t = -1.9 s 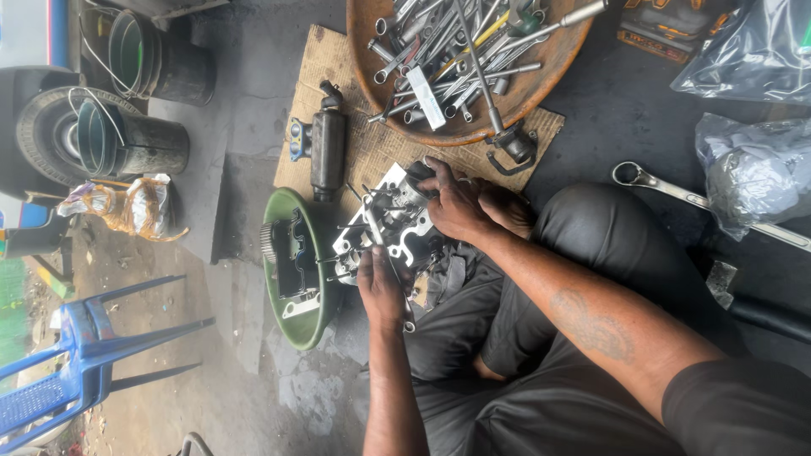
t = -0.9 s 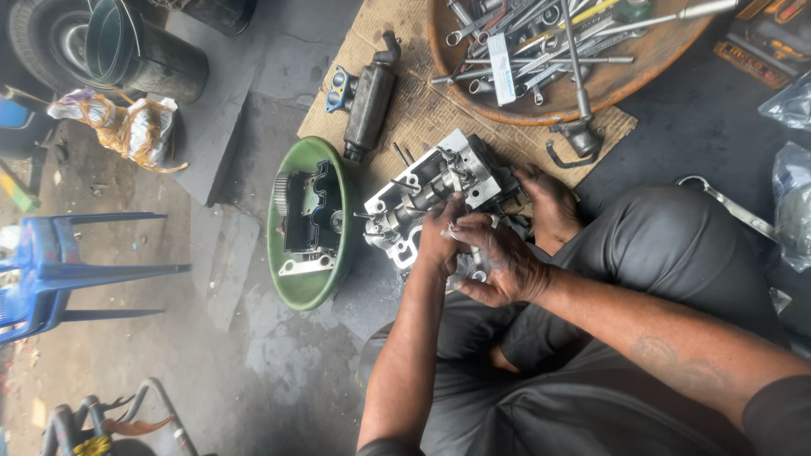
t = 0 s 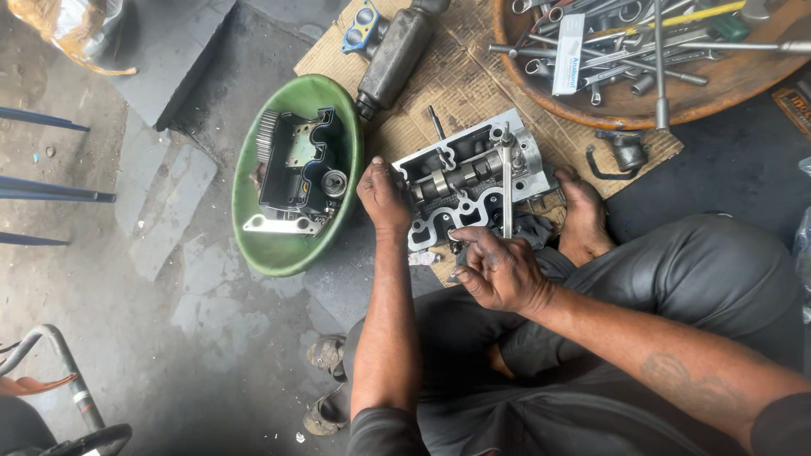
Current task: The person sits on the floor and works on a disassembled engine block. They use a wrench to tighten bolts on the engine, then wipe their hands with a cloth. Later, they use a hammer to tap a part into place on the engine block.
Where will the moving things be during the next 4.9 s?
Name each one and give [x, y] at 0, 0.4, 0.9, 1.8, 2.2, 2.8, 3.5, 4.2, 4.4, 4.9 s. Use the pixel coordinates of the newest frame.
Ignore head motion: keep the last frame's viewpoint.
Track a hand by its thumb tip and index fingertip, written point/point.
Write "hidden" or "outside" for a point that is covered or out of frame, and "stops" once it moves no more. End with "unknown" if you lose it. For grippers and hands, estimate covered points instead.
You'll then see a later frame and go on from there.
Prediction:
silver ring wrench: [507, 200] [507, 200] [507, 200] [505, 216] [471, 234] [437, 275] [409, 287] [382, 292] stops
left hand: [377, 160]/[389, 183] [375, 161]/[390, 185] [492, 244]/[472, 227] [512, 232]/[512, 230] [477, 252]/[474, 256] [440, 296]/[438, 285] [414, 305]/[411, 296] [392, 306]/[387, 294] stops
right hand: [459, 271]/[461, 232] [446, 271]/[448, 228] [596, 153]/[586, 126] [542, 159]/[523, 153] [539, 197]/[528, 183] [560, 193]/[534, 154] [565, 194]/[542, 183] [544, 181]/[525, 149] [537, 182]/[519, 152] [568, 190]/[545, 168]

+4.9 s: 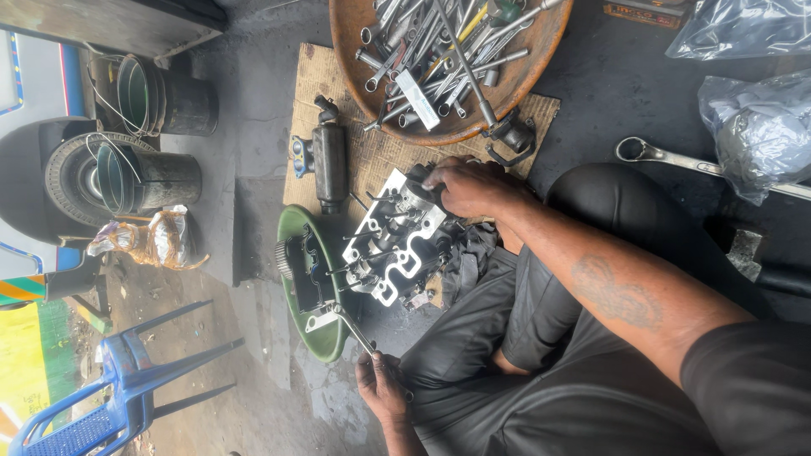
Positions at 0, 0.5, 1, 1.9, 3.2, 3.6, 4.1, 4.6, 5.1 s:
silver ring wrench: [365, 346] [364, 344] [366, 344] [363, 347] [387, 352] [441, 302] [489, 251] [489, 241] hidden
left hand: [377, 355]/[375, 347] [375, 354]/[373, 346] [376, 352]/[375, 346] [373, 354]/[372, 346] [400, 368]/[395, 358] [429, 322]/[426, 310] [464, 263]/[455, 253] [458, 257]/[464, 251] [472, 279]/[462, 267]
right hand: [452, 193]/[429, 185] [457, 205]/[430, 200] [444, 191]/[423, 183] [445, 190]/[420, 179] [455, 179]/[430, 164] [456, 172]/[423, 156] [440, 174]/[412, 158] [439, 151]/[427, 153] [437, 139]/[424, 148]

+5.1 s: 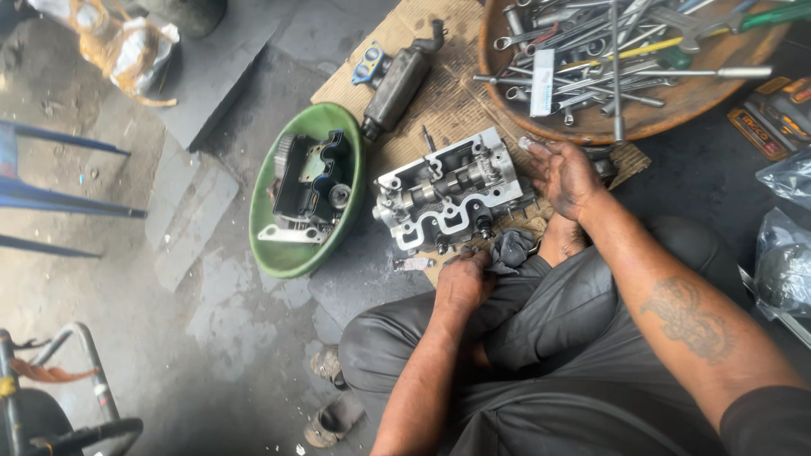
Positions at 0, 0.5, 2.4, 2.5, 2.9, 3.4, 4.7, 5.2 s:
grey cloth rag: [512, 250] [522, 249] [513, 255] [527, 251] [531, 296] [461, 319] hidden hidden
left hand: [491, 278]/[488, 263] [494, 277]/[489, 260] [520, 267]/[511, 239] [526, 279]/[514, 253] [504, 309]/[502, 287] [418, 311]/[443, 280] [449, 229]/[463, 258] unknown
right hand: [554, 144]/[524, 145] [535, 146]/[514, 142] unknown

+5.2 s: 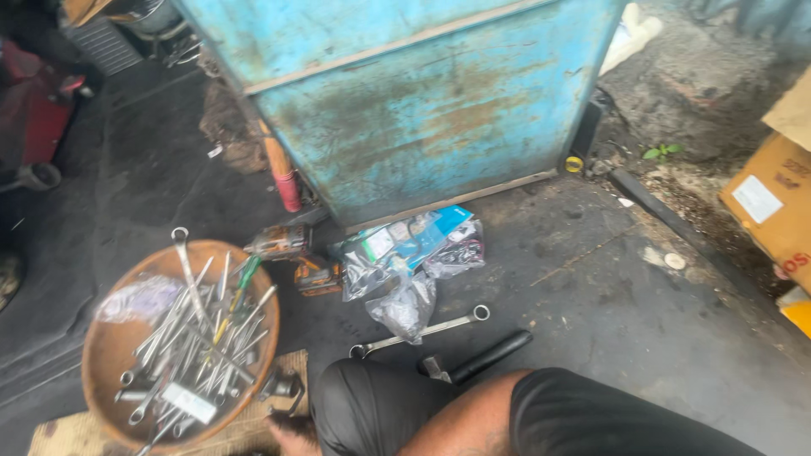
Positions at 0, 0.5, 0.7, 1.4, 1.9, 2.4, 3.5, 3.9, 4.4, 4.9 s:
grey cloth rag: hidden hidden outside outside outside [312, 395] hidden hidden hidden hidden

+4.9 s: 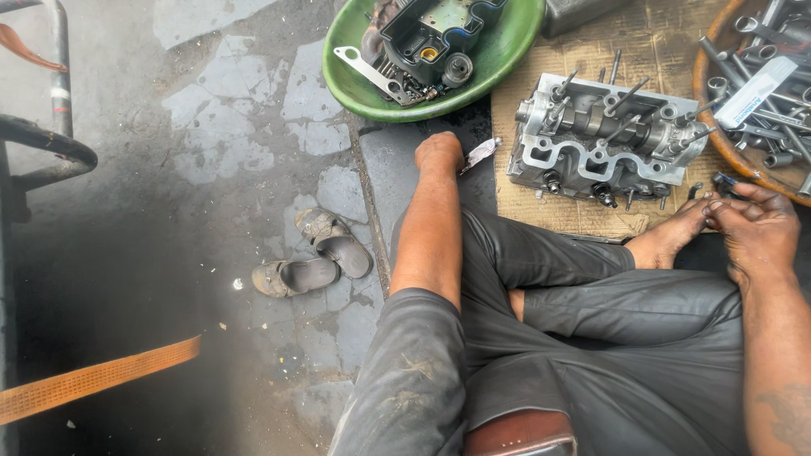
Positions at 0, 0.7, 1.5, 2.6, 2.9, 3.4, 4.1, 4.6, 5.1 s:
grey cloth rag: hidden hidden outside outside outside outside [621, 255] [630, 285] [711, 297]
left hand: [450, 161]/[450, 150] [461, 149]/[448, 138] [463, 132]/[452, 128] [460, 137]/[448, 131] [458, 139]/[444, 131] [447, 116]/[436, 114] [616, 244]/[621, 229] [623, 273]/[631, 237] [640, 264]/[651, 184]
right hand: [715, 206]/[737, 193] [712, 206]/[729, 179] [727, 210]/[740, 181] outside outside outside [610, 306]/[631, 255] [597, 339]/[602, 295] outside/[707, 289]

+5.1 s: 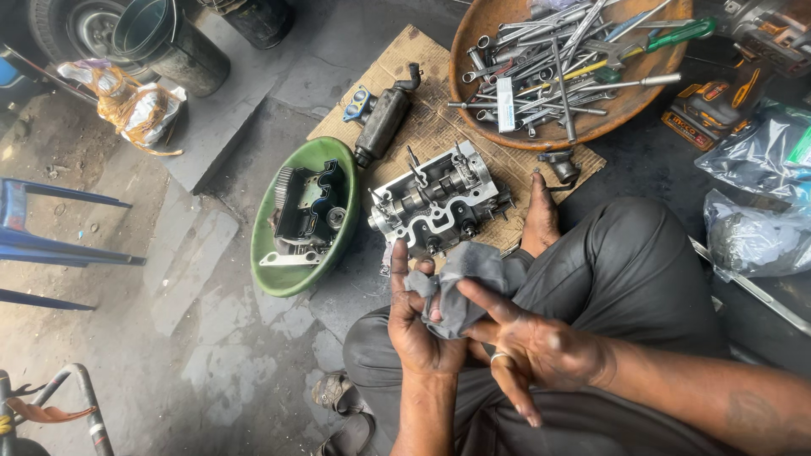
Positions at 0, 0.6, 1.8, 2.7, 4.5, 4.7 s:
grey cloth rag: [471, 285] [394, 300] [465, 278] [471, 311] outside outside
left hand: [424, 297]/[402, 245] [359, 308]/[343, 269] [449, 280]/[436, 261] [418, 270]/[425, 256] [492, 287]/[498, 291] [483, 283]/[487, 291]
right hand: [547, 338]/[462, 284] [549, 353]/[500, 258] [537, 283]/[465, 262] [583, 256]/[485, 229] outside outside

